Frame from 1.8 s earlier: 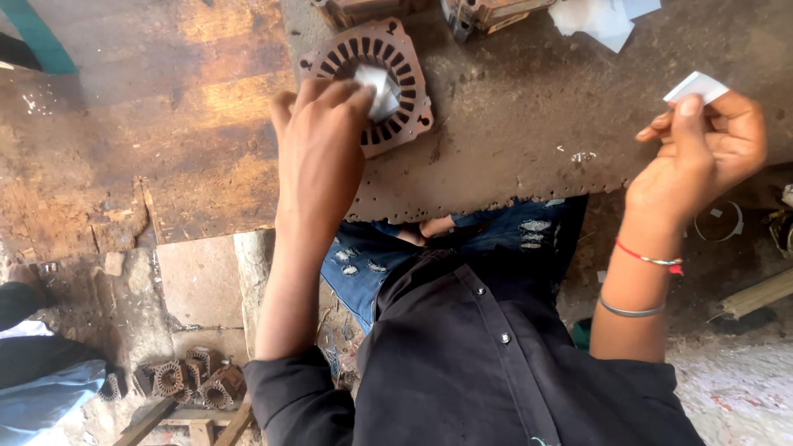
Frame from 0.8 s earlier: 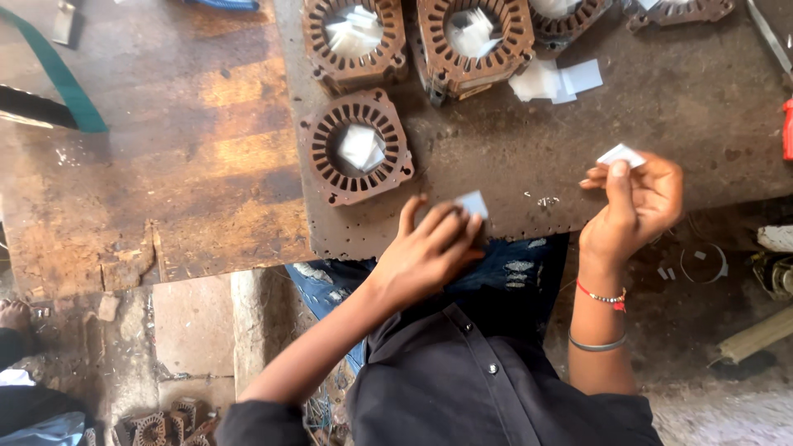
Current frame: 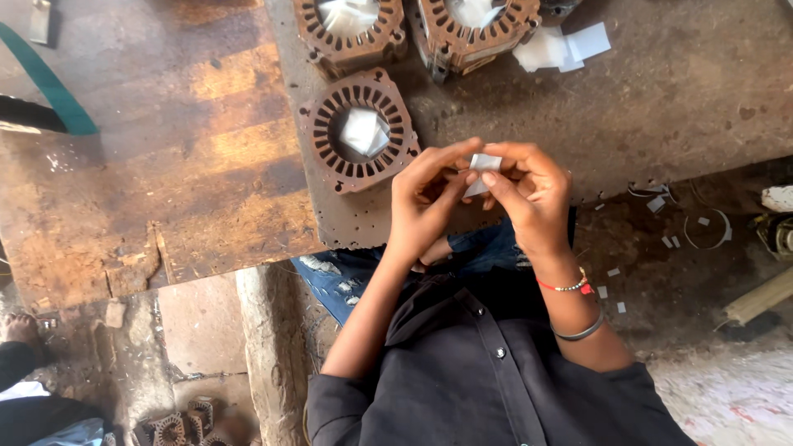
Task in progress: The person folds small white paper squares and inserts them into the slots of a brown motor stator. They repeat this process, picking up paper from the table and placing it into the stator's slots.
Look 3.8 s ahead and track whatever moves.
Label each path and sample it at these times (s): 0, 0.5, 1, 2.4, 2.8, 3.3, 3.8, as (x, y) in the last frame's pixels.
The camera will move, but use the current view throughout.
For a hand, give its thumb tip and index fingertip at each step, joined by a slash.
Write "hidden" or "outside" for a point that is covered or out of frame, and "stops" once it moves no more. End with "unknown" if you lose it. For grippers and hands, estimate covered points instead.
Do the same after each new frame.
folded white paper template: (486, 162) (484, 172) (491, 180) (488, 212) (525, 154) (583, 137) (592, 140)
small white paper square: (477, 185) (478, 179) (485, 187) (482, 218) (432, 155) (370, 129) hidden
left hand: (472, 180)/(474, 147) (468, 178)/(471, 157) (470, 189)/(473, 171) (478, 212)/(478, 200) (410, 183)/(414, 177) (338, 137)/(373, 96) (533, 137)/(543, 110)
right hand: (488, 172)/(490, 147) (488, 169)/(485, 155) (497, 180)/(495, 164) (493, 196)/(493, 200) (538, 156)/(544, 148) (590, 137)/(596, 134) (599, 141)/(605, 137)

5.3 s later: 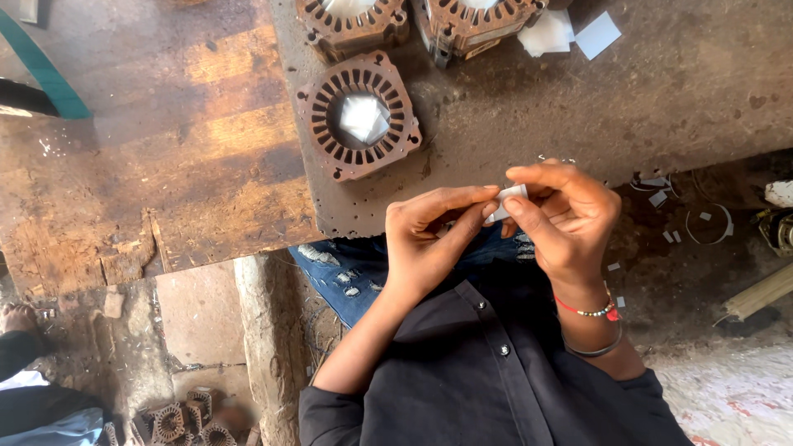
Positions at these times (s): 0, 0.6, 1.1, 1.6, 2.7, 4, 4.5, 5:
folded white paper template: (512, 198) (502, 206) (507, 218) (494, 222) (596, 112) (612, 127) (513, 177) (501, 192)
small white paper square: (502, 208) (494, 211) (496, 218) (488, 224) (366, 113) hidden hidden hidden
small white paper square: (597, 35) (597, 35) (597, 35) (597, 35) (597, 35) (504, 183) (501, 186) (493, 199)
left hand: (485, 209)/(489, 190) (479, 209)/(485, 178) (483, 228)/(486, 209) (475, 223)/(474, 210) (342, 125)/(351, 115) (482, 220)/(501, 200) (494, 185)/(500, 169) (481, 199)/(482, 175)
right hand: (511, 196)/(512, 175) (508, 202)/(513, 195) (505, 216)/(507, 211) (524, 210)/(505, 212) (599, 118)/(605, 114) (618, 127)/(632, 124) (518, 190)/(523, 182) (511, 190)/(511, 175)

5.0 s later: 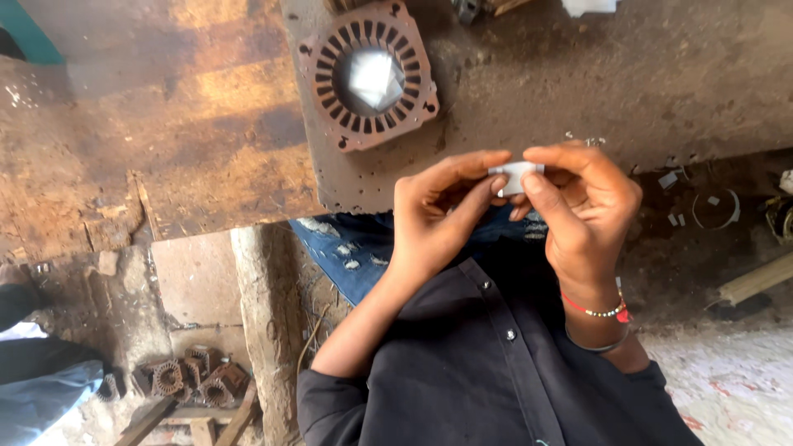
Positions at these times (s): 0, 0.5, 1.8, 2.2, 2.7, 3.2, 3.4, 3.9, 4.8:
folded white paper template: (519, 175) (518, 185) (512, 199) (506, 184) (604, 90) (631, 85) (630, 85) (624, 89) (502, 185)
small white paper square: (511, 182) (508, 191) (502, 202) (496, 195) (363, 83) hidden hidden hidden hidden
small white paper square: hidden hidden hidden hidden hidden hidden hidden (518, 80) (493, 194)
small white paper square: hidden hidden hidden hidden hidden hidden hidden (543, 84) (524, 85)
left hand: (496, 182)/(500, 154) (494, 190)/(502, 169) (489, 200)/(490, 184) (485, 197)/(486, 182) (354, 105)/(368, 97) (421, 103)/(461, 63) (549, 87)/(587, 14) (530, 165)/(518, 100) (483, 195)/(488, 168)
right hand: (530, 174)/(533, 157) (529, 180)/(531, 166) (552, 186)/(516, 185) (505, 182)/(506, 184) (612, 92)/(617, 90) (635, 92)/(644, 92) (632, 93)/(641, 94) (628, 96)/(642, 94) (508, 192)/(510, 168)

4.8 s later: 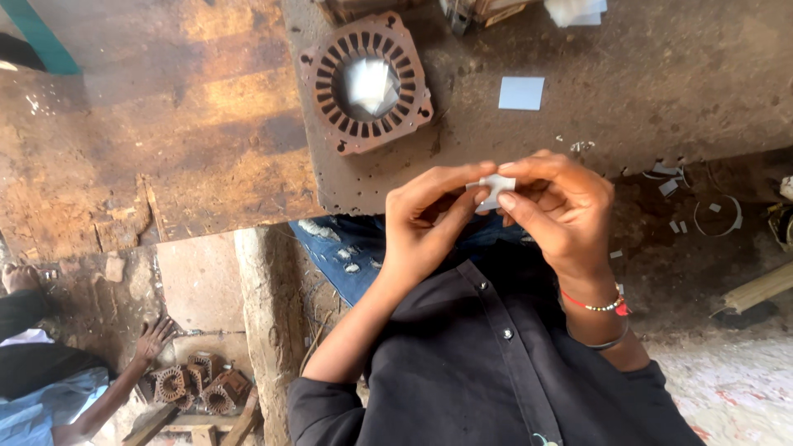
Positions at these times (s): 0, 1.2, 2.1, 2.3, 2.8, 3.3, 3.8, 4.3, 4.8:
folded white paper template: (498, 187) (493, 206) (494, 187) (486, 177) (594, 95) (593, 100) (589, 111) (523, 184) (522, 191)
small white paper square: (489, 196) (486, 211) (488, 198) (479, 191) (373, 77) hidden hidden hidden hidden
small white paper square: (522, 93) (522, 93) (522, 93) (522, 93) (522, 93) (522, 93) (502, 191) (510, 190) (515, 197)
left hand: (479, 197)/(484, 171) (475, 217)/(482, 194) (476, 196)/(475, 181) (467, 190)/(465, 174) (353, 92)/(367, 81) (429, 124)/(467, 77) (479, 206)/(506, 178) (504, 196)/(509, 167) (496, 199)/(504, 176)
right hand: (504, 193)/(505, 170) (501, 197)/(503, 195) (502, 175)/(498, 182) (489, 167)/(487, 172) (600, 95)/(603, 91) (600, 98)/(609, 90) (591, 111)/(601, 106) (525, 189)/(535, 167) (527, 188)/(531, 169)

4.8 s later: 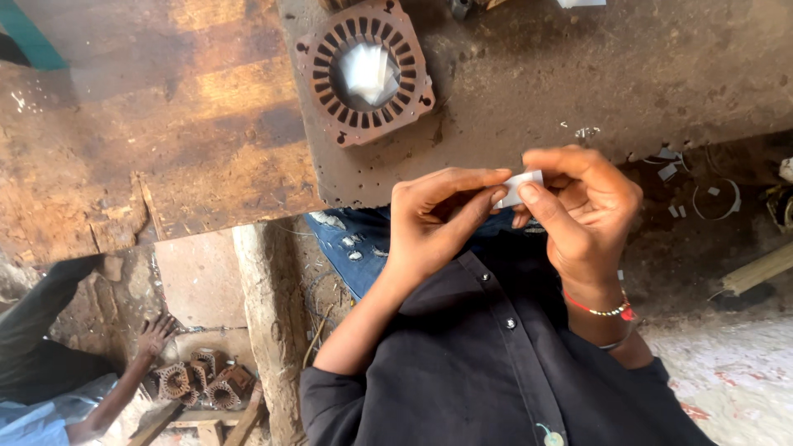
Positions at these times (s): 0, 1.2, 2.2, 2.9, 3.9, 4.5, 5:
folded white paper template: (522, 186) (519, 204) (509, 189) (602, 90) (610, 96) (559, 104) (599, 70)
small white paper square: (514, 192) (504, 206) (501, 206) (371, 76) hidden hidden hidden
small white paper square: hidden hidden hidden hidden (572, 51) (538, 75) (531, 119)
small white paper square: hidden hidden hidden hidden (567, 29) (525, 63) (547, 17)
left hand: (495, 194)/(503, 171) (498, 215)/(495, 196) (493, 202)/(488, 190) (337, 97)/(361, 63) (562, 131)/(567, 59) (543, 157)/(534, 104) (532, 200)/(527, 138)
right hand: (527, 182)/(530, 163) (527, 196)/(531, 197) (515, 188)/(509, 187) (612, 92)/(612, 95) (617, 104)/(624, 99) (572, 101)/(570, 95) (604, 76)/(609, 75)

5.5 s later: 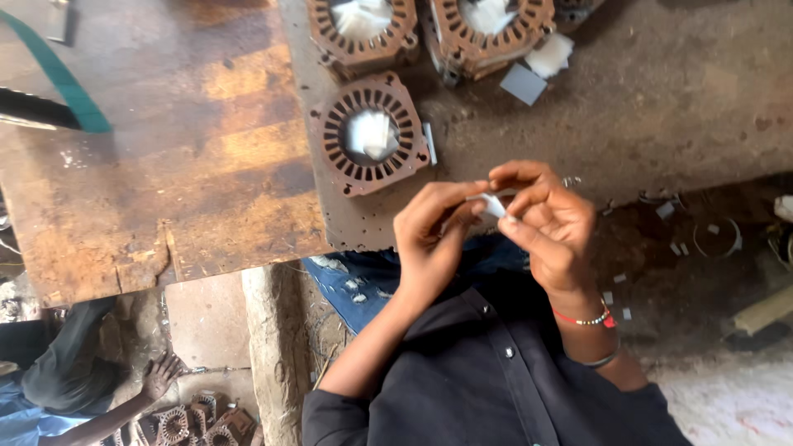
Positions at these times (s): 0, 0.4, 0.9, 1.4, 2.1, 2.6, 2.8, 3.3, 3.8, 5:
folded white paper template: (494, 206) (506, 204) (503, 213) (502, 216) (505, 215) (504, 231) (500, 231) (502, 230) (486, 211) (563, 146)
small white paper square: (488, 206) (497, 216) (497, 217) (496, 221) (499, 219) (500, 235) (496, 237) (497, 234) (476, 217) hidden
small white paper square: (430, 142) (430, 142) (430, 142) (430, 142) (430, 142) (430, 142) (430, 142) (430, 142) (430, 142) (446, 157)
left hand: (474, 207)/(475, 185) (488, 216)/(491, 196) (490, 219)/(490, 195) (485, 218)/(489, 201) (484, 220)/(489, 201) (489, 238)/(492, 219) (486, 234)/(487, 218) (484, 234)/(483, 218) (463, 223)/(462, 212) (438, 169)/(435, 156)
right hand: (509, 224)/(512, 216) (515, 213)/(517, 200) (518, 210)/(515, 198) (512, 210)/(513, 199) (518, 218)/(525, 187) (510, 222)/(514, 220) (509, 224)/(510, 218) (517, 222)/(508, 223) (488, 211)/(491, 205) (566, 140)/(570, 140)

